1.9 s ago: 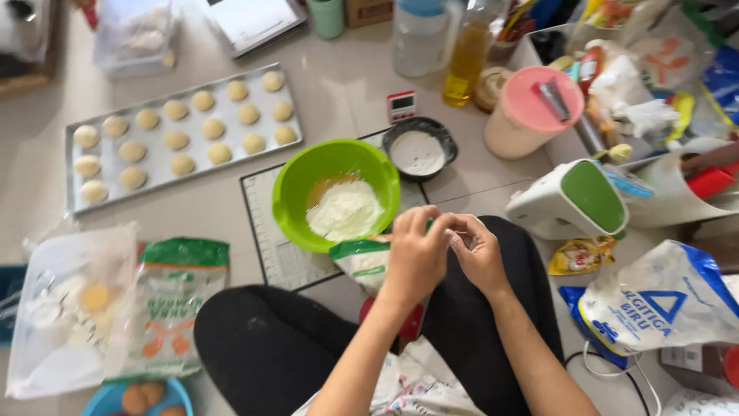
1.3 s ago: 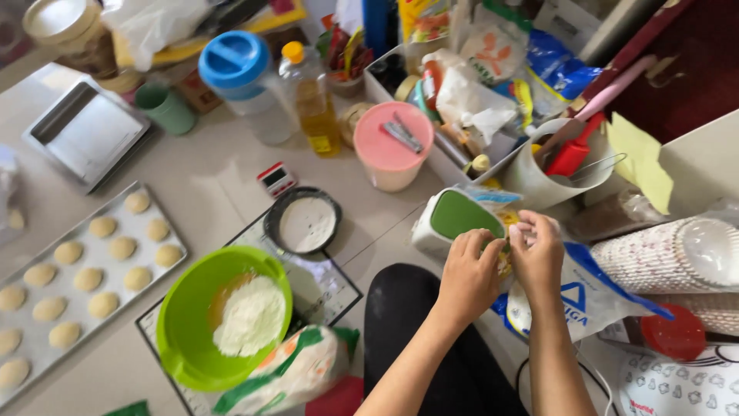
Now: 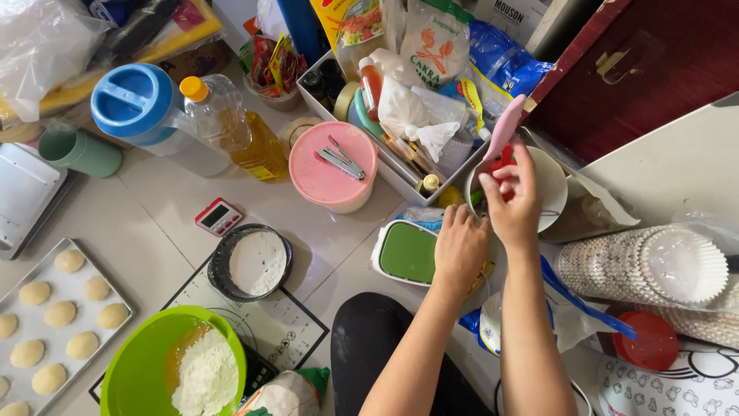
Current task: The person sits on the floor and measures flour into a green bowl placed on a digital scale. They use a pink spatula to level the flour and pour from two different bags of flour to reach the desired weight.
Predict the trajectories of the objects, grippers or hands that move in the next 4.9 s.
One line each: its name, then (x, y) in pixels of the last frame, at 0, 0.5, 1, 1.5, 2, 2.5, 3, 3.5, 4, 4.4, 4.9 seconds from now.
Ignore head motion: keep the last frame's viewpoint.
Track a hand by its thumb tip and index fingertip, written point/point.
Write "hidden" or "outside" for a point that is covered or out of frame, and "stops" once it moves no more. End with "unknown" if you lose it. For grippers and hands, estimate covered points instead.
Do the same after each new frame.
pink knife: (498, 139) (591, 197) (579, 274) outside outside outside outside outside outside outside outside
full green and white flour bag: (285, 395) (285, 395) (285, 395) (285, 395) (285, 395) (266, 387) (269, 385) (279, 374) (284, 371) (280, 370) (276, 382)
left hand: (480, 228)/(483, 226) (486, 234)/(488, 215) (457, 270)/(454, 247) (341, 384)/(315, 364) outside (275, 400)/(250, 395) (215, 401)/(219, 404) outside outside outside outside
right hand: (486, 175)/(517, 142) (605, 179)/(613, 177) (646, 264)/(633, 250) (323, 360)/(326, 346) outside/(279, 400) outside outside outside outside outside outside

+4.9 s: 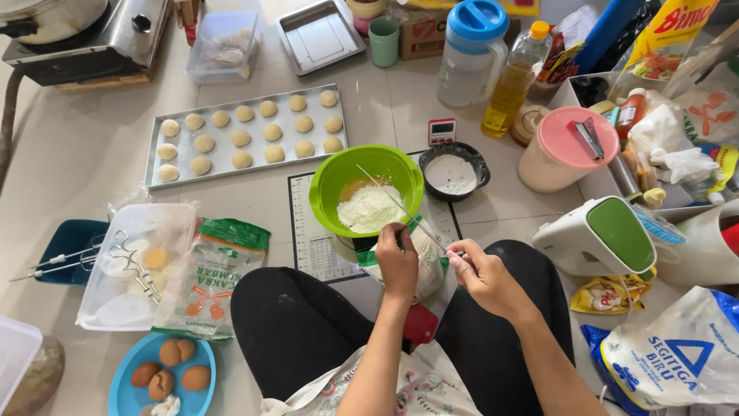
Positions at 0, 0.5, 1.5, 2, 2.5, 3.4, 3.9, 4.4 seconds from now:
pink knife: (421, 228) (415, 226) (429, 232) (439, 231) (461, 229) (442, 240) (441, 225) (441, 222)
left hand: (403, 231)/(404, 228) (408, 233)/(415, 232) (420, 239)/(426, 238) (431, 243)/(438, 241) (427, 236)/(430, 237) (427, 237)/(430, 234) (443, 250)/(447, 250) (441, 251)/(444, 248)
right hand: (456, 259)/(446, 255) (444, 261)/(438, 256) (457, 278)/(450, 271) (463, 274)/(456, 271) (482, 275)/(475, 276) (470, 284)/(462, 283) (464, 264)/(459, 259) (461, 259)/(455, 254)

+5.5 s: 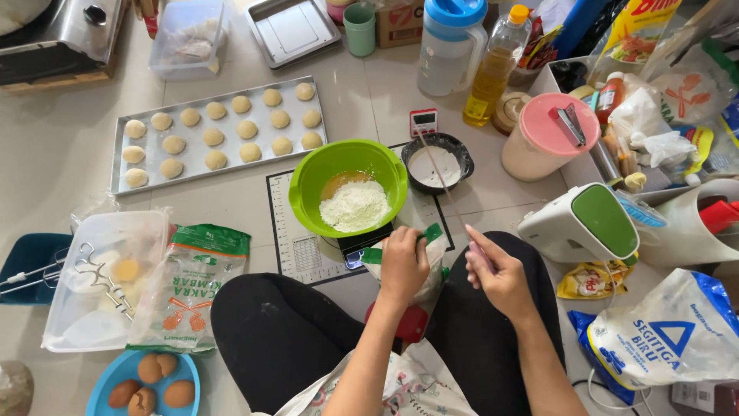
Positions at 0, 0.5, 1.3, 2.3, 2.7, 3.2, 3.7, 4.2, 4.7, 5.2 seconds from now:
pink knife: (456, 210) (411, 232) (396, 256) (377, 274) (371, 280) (428, 223) (478, 202) (463, 186) stops
full green and white flour bag: (406, 263) (359, 283) (322, 269) (324, 276) (321, 278) (343, 280) (352, 285) (369, 289) (371, 270) (376, 271)
green mixing bowl: (349, 187) (349, 187) (349, 187) (349, 187) (349, 187) (349, 187) (349, 187) (347, 185) (356, 207) (355, 202)
left hand: (423, 238)/(423, 240) (357, 251)/(357, 257) (310, 226)/(307, 219) (306, 236)/(310, 226) (309, 237)/(312, 226) (342, 246)/(348, 243) (360, 250)/(364, 253) (412, 277)/(413, 278) (374, 250)/(376, 239) (293, 230)/(318, 239)
right hand: (469, 255)/(466, 231) (449, 280)/(438, 257) (430, 294)/(417, 278) (404, 314)/(395, 293) (394, 325)/(385, 305) (432, 270)/(433, 252) (471, 219)/(485, 207) (382, 197)/(396, 204) (399, 227)/(406, 227) (368, 231)/(388, 230)

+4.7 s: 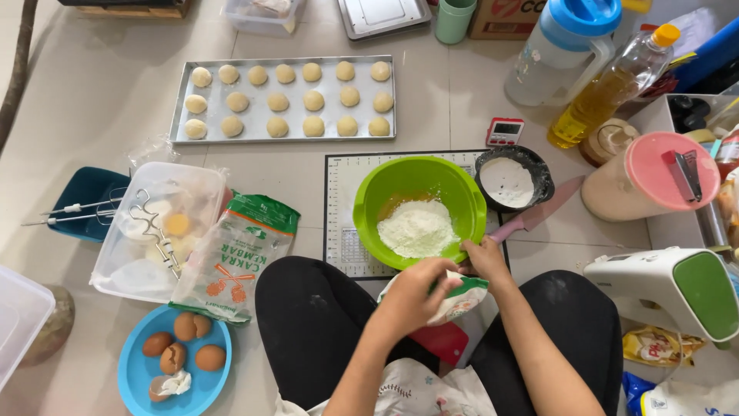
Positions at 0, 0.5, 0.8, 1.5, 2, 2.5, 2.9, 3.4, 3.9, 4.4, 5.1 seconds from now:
full green and white flour bag: (441, 297) (430, 287) (430, 287) (430, 287) (430, 287) (430, 287) (430, 287) (435, 285) (433, 284) (430, 282) (434, 288)
green mixing bowl: (419, 213) (420, 207) (410, 188) (416, 170) (418, 164) stops
left hand: (456, 281)/(460, 269) (352, 223)/(370, 235) (345, 203)/(371, 203) (378, 196)/(366, 186) (376, 188)/(366, 176) (378, 182)/(367, 169) (368, 200)/(356, 189) (458, 272)/(458, 259) (466, 274)/(463, 267) (476, 280)/(472, 265) (479, 283)/(473, 296)
right hand: (463, 246)/(468, 245) (436, 246)/(451, 247) (431, 225)/(439, 225) (437, 194)/(446, 200) (437, 193)/(444, 198) (441, 186)/(445, 189) (457, 209)/(458, 219) (475, 264)/(469, 258) (481, 258)/(474, 259) (489, 263)/(477, 255) (486, 291)/(480, 283)

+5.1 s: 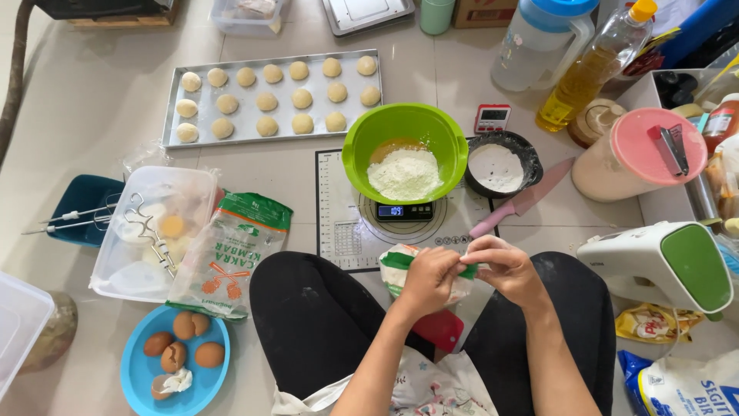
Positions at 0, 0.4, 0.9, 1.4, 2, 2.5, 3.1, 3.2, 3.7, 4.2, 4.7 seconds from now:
full green and white flour bag: (425, 274) (454, 258) (460, 245) (462, 239) (457, 238) (454, 243) (447, 241) (449, 243) stops
left hand: (465, 264)/(460, 277) (495, 255)/(487, 260) (482, 278)/(476, 261) (470, 235)/(463, 246) (456, 241)/(452, 249) (455, 246)/(448, 255) (455, 248)/(450, 255) (453, 254)/(445, 250) (436, 263)/(447, 262) (442, 264)/(445, 266) (443, 265)/(442, 270)
right hand: (471, 271)/(465, 262) (489, 263)/(489, 257) (480, 245)/(477, 249) (472, 234)/(467, 236) (463, 232)/(470, 246) (454, 235)/(461, 249) (467, 229)/(463, 249) (460, 233)/(457, 247) (449, 246)/(447, 248) (448, 250)/(448, 255) (451, 243)/(448, 253)

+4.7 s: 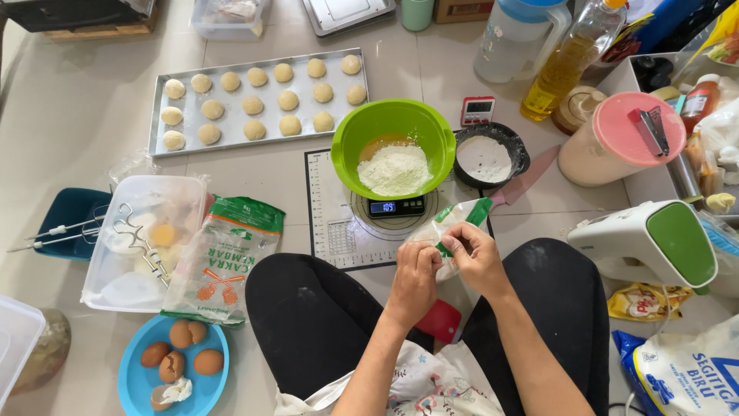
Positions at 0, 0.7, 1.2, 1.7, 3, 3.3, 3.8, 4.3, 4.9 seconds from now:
left hand: (437, 258)/(437, 264) (435, 246)/(436, 252) (427, 244)/(432, 250) (434, 259)/(437, 259) (451, 262)/(442, 258) stops
right hand: (443, 236)/(442, 246) (435, 259)/(435, 244) (432, 248)/(431, 249) (440, 249)/(441, 250) (444, 240)/(440, 243) (451, 238)/(445, 243) (451, 237)/(445, 237) (434, 249)/(432, 244) (448, 237)/(441, 246)

